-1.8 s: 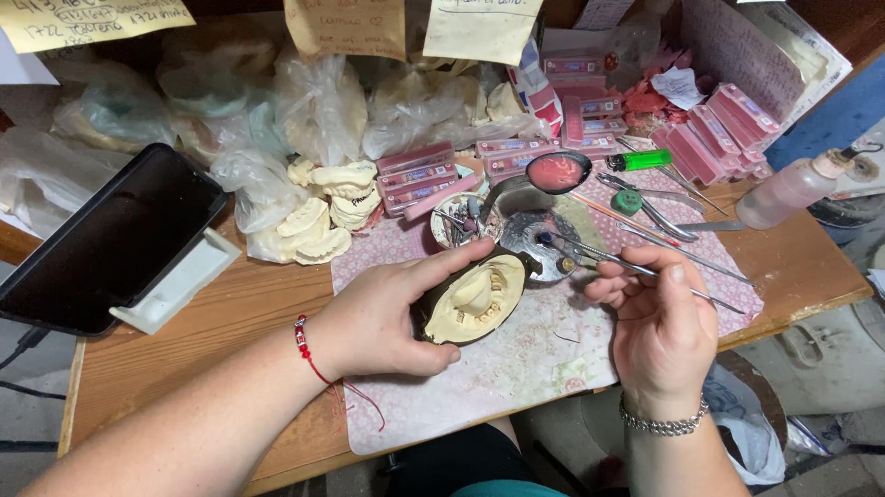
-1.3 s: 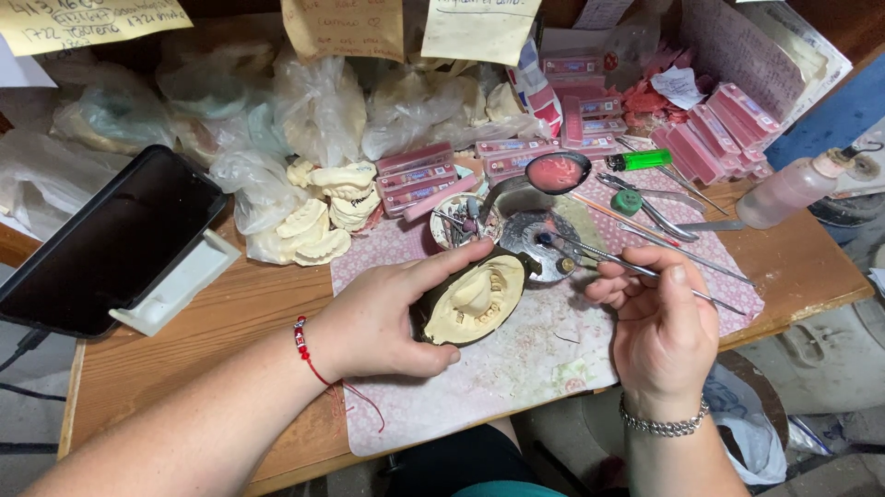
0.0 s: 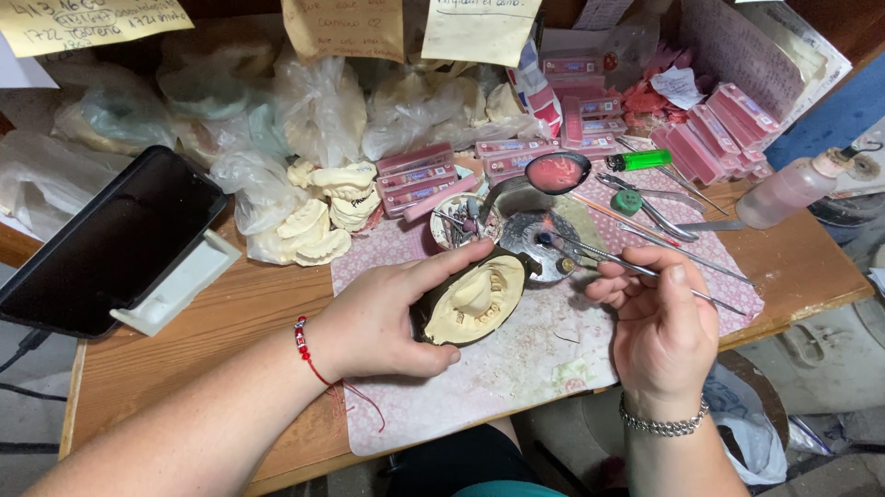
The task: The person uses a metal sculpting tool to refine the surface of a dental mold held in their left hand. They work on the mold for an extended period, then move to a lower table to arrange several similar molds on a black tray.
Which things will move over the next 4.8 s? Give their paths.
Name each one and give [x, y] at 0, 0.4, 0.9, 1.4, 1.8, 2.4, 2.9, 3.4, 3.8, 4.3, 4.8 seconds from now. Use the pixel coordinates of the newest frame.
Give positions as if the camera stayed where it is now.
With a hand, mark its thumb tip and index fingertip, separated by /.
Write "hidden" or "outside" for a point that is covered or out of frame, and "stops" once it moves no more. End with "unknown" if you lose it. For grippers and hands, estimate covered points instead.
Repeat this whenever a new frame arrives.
thin metal sculpting tool: [647, 272] [646, 272] [670, 329] [590, 362] [588, 362] [559, 352] [551, 330] [556, 345] [563, 339] [565, 330] [565, 389]
right hand: [672, 268]/[633, 257] [671, 268]/[632, 257] [696, 335]/[661, 313] [608, 369]/[588, 359] [601, 366]/[583, 363] [546, 343]/[539, 356] [524, 312]/[519, 340] [531, 341]/[511, 353] [542, 333]/[515, 333] [546, 319]/[517, 323] [562, 393]/[524, 364]

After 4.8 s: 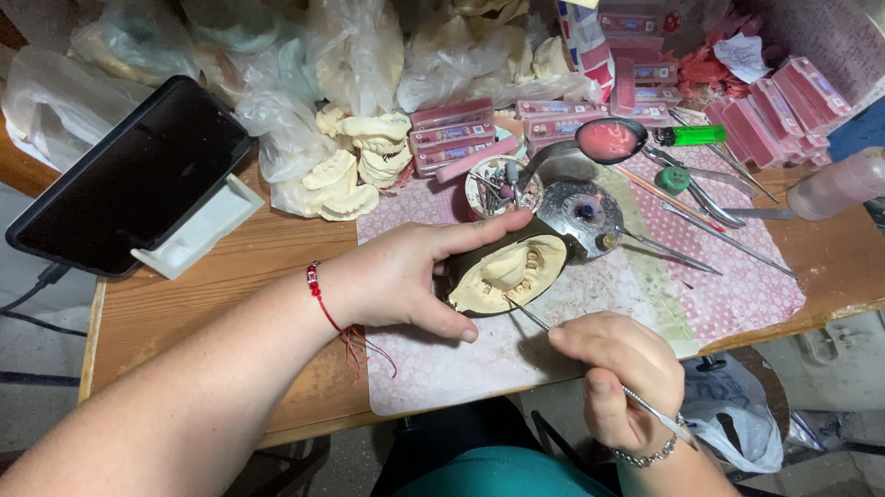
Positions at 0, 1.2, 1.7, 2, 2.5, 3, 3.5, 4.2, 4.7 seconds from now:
thin metal sculpting tool: [602, 370] [618, 330] [616, 316] [619, 313] [575, 384] [598, 390] [711, 268] [690, 256] [690, 257]
left hand: [470, 338]/[523, 214] [461, 338]/[528, 221] [461, 337]/[530, 221] [461, 338]/[530, 223] [459, 337]/[525, 221] [458, 340]/[525, 223] [462, 339]/[518, 204] [473, 362]/[518, 204] [469, 350]/[524, 209]
right hand: [601, 375]/[557, 341] [632, 328]/[606, 324] [614, 305]/[589, 309] [611, 300]/[587, 309] [578, 403]/[555, 367] [605, 409]/[575, 375] [720, 256]/[690, 247] [727, 251]/[681, 242] [730, 254]/[679, 244]

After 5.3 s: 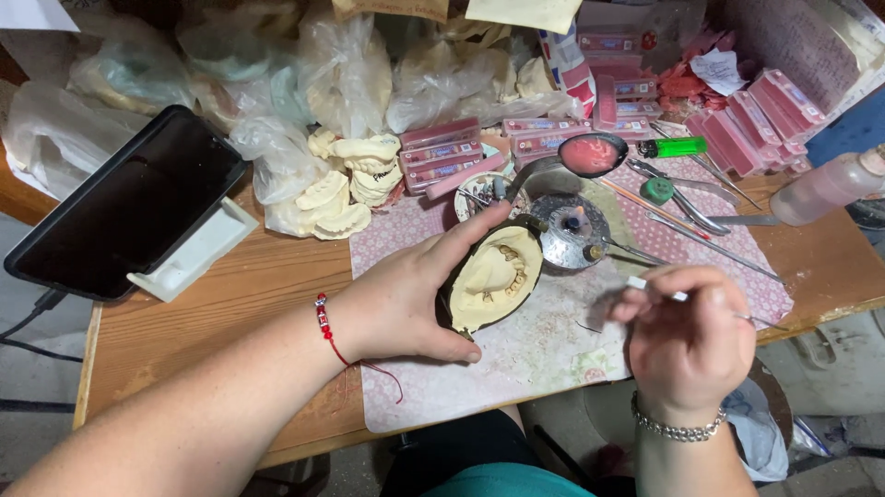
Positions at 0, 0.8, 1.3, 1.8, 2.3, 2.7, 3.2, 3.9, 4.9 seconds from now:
thin metal sculpting tool: [698, 301] [646, 316] [680, 274] [672, 270] stops
right hand: [709, 286]/[662, 293] [684, 324]/[642, 315] [707, 274]/[676, 264] [709, 266]/[669, 260] [709, 265]/[670, 261] [707, 265]/[671, 261] [699, 270]/[670, 263] [710, 269]/[670, 264] [711, 270]/[669, 263]

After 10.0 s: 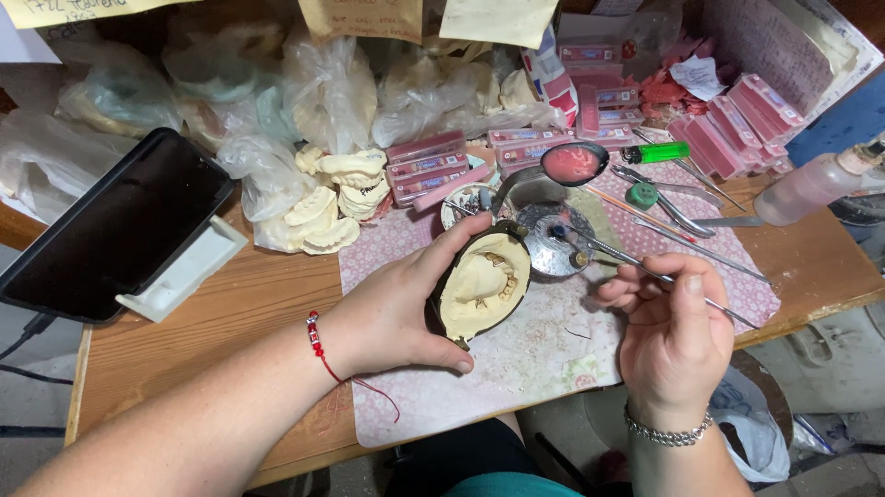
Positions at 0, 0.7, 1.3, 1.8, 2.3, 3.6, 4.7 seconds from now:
thin metal sculpting tool: [657, 276] [658, 276] [657, 275] [657, 275] [656, 275] [656, 275] [689, 310]
right hand: [691, 274]/[655, 268] [691, 273]/[656, 267] [692, 274]/[656, 268] [691, 273]/[655, 268] [690, 273]/[654, 267] [692, 275]/[655, 269] [716, 312]/[682, 290]

